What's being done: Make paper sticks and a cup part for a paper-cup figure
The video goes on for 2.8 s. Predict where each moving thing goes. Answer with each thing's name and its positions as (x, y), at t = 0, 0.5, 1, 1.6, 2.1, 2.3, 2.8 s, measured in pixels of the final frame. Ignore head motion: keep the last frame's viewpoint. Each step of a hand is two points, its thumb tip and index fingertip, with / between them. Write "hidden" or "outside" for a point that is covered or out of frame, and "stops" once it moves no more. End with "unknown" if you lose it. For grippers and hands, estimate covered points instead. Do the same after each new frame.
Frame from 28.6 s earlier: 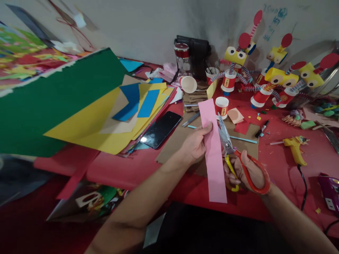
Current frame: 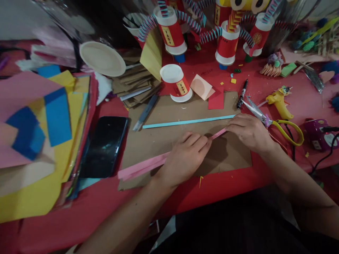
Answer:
pink paper strip: (168, 157) (164, 167) (166, 166) (168, 167) stops
yellow hot glue gun: (278, 101) (278, 101) (278, 101) (278, 101) (280, 99) (289, 91) outside
left hand: (206, 145)/(211, 141) (203, 149)/(217, 139) (204, 146)/(217, 140) (206, 146)/(219, 137) stops
right hand: (230, 129)/(223, 133) (229, 133)/(223, 135) (239, 138)/(228, 127) (286, 115)/(283, 106) (276, 110)/(278, 101) (283, 108)/(293, 91) outside

